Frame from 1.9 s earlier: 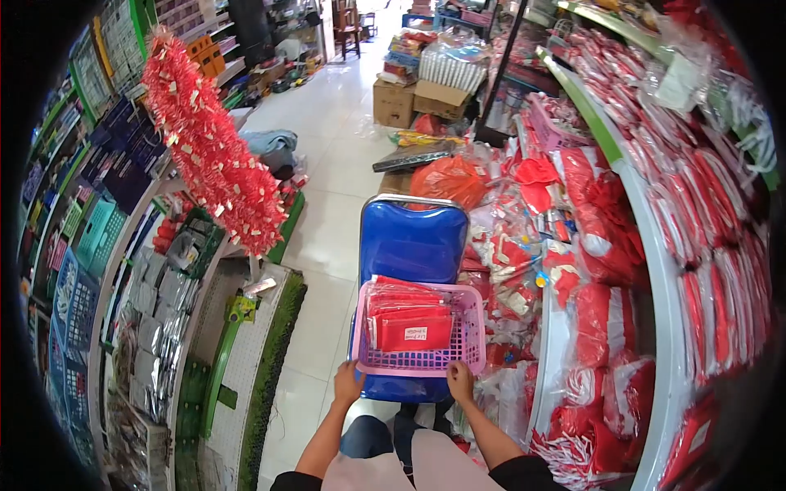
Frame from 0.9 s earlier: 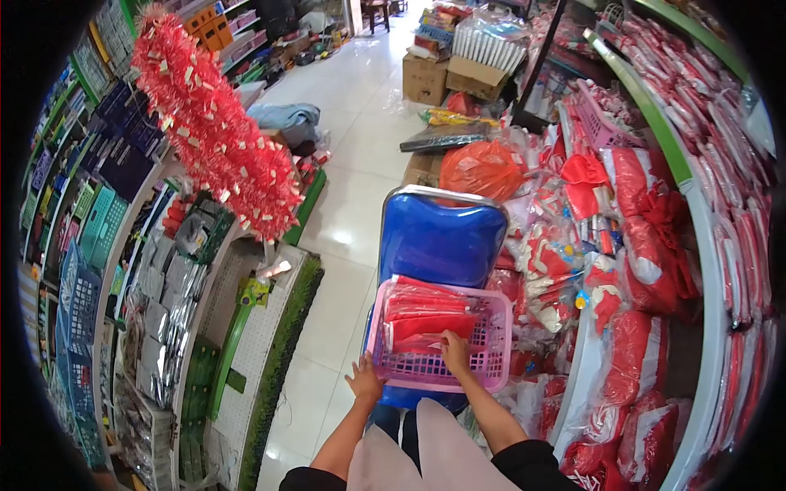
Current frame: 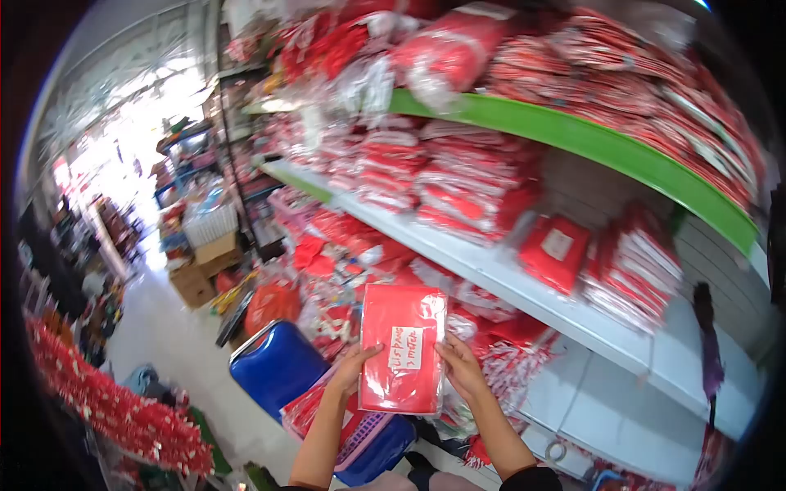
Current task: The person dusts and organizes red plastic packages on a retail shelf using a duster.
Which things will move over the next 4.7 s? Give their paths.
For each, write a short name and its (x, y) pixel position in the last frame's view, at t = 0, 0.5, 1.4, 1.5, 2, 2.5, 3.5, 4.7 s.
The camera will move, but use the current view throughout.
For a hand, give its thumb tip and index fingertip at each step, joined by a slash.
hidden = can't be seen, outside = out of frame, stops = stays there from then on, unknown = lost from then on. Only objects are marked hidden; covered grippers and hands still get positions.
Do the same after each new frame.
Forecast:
red plastic package with white label: (402, 349) (605, 387) (712, 364) (709, 367) (708, 368) (708, 367) (698, 359) (702, 367)
purple and brown feather duster: (710, 350) (710, 350) (714, 368) (728, 367) (695, 386) (682, 376) (659, 400) (674, 411)
left hand: (380, 345)/(387, 340) (568, 346)/(582, 350) (705, 316)/(712, 331) (701, 317)/(709, 332) (696, 322)/(707, 333) (690, 320)/(698, 329) (673, 317)/(691, 329) (689, 319)/(700, 329)
right hand: (438, 348)/(434, 332) (624, 400)/(625, 378) (722, 406)/(731, 400) (726, 411)/(730, 411) (686, 446)/(681, 445) (691, 443)/(682, 443) (663, 466)/(659, 467) (654, 481)/(651, 482)

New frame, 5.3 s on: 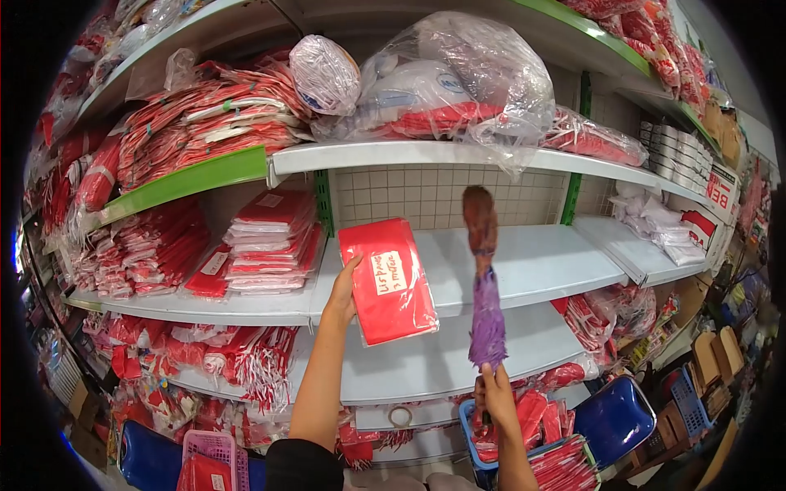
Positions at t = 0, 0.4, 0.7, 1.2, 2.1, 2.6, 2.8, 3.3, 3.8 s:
red plastic package with white label: (387, 280) (433, 322) (448, 327) (408, 281) (382, 287) (383, 285) (380, 287) (386, 284) (380, 287)
purple and brown feather duster: (486, 304) (469, 242) (483, 241) (390, 305) (422, 290) (373, 323) (433, 317) (383, 331) (427, 287)
left hand: (357, 252)/(376, 255) (415, 286)/(420, 287) (420, 301)/(401, 283) (347, 256)/(376, 247) (344, 253)/(363, 252) (333, 264)/(348, 259) (338, 255)/(358, 252) (336, 263)/(353, 260) (346, 255)/(365, 253)
right hand: (484, 365)/(482, 371) (456, 356)/(458, 338) (457, 350)/(462, 328) (425, 380)/(429, 365) (423, 356)/(421, 360) (422, 378)/(419, 378) (431, 387)/(429, 388) (424, 396)/(425, 394) (440, 354)/(449, 341)

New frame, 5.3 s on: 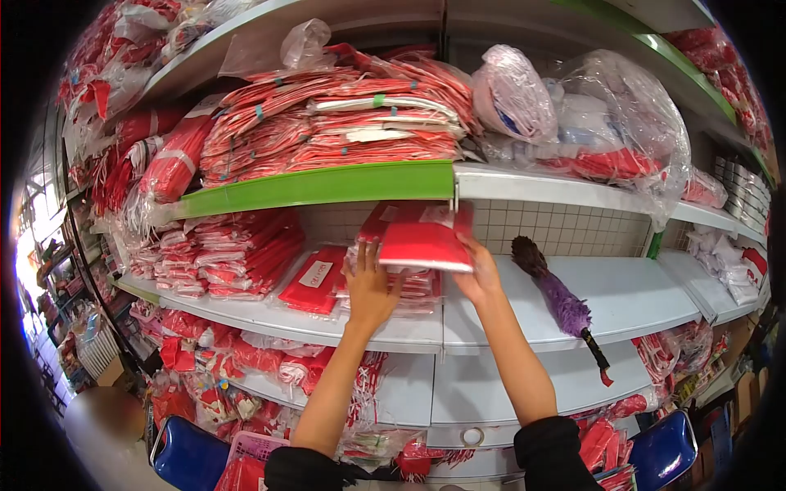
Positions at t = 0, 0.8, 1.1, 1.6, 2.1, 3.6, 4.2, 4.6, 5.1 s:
red plastic package with white label: (426, 237) (404, 226) (402, 221) (396, 222) stops
red plastic package with white label: (247, 476) (247, 476) (247, 476) (247, 476) (247, 476) (243, 484) (247, 481) (212, 470) (183, 435)
left hand: (403, 273)/(383, 245) (400, 280)/(381, 251) (400, 284)/(380, 247) (400, 298)/(379, 261) (333, 469)/(325, 457) outside outside outside (172, 429)/(194, 418)
right hand: (460, 235)/(451, 227) (390, 248)/(391, 236) (391, 245)/(386, 233) (386, 258)/(384, 239) (376, 458)/(372, 454) (249, 482)/(236, 481) (245, 480)/(241, 478) (213, 447)/(210, 446) (197, 466)/(177, 456)

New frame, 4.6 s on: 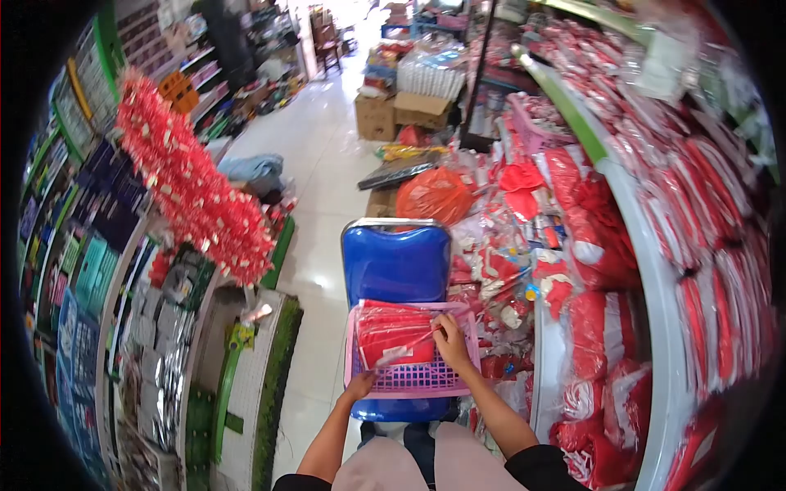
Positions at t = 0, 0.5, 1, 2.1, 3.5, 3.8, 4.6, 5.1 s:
red plastic package with white label: (398, 341) (437, 395) hidden hidden hidden hidden hidden hidden
left hand: (377, 374)/(373, 374) (436, 350)/(482, 374) outside unknown
right hand: (436, 332)/(435, 327) (390, 422)/(384, 398) outside unknown

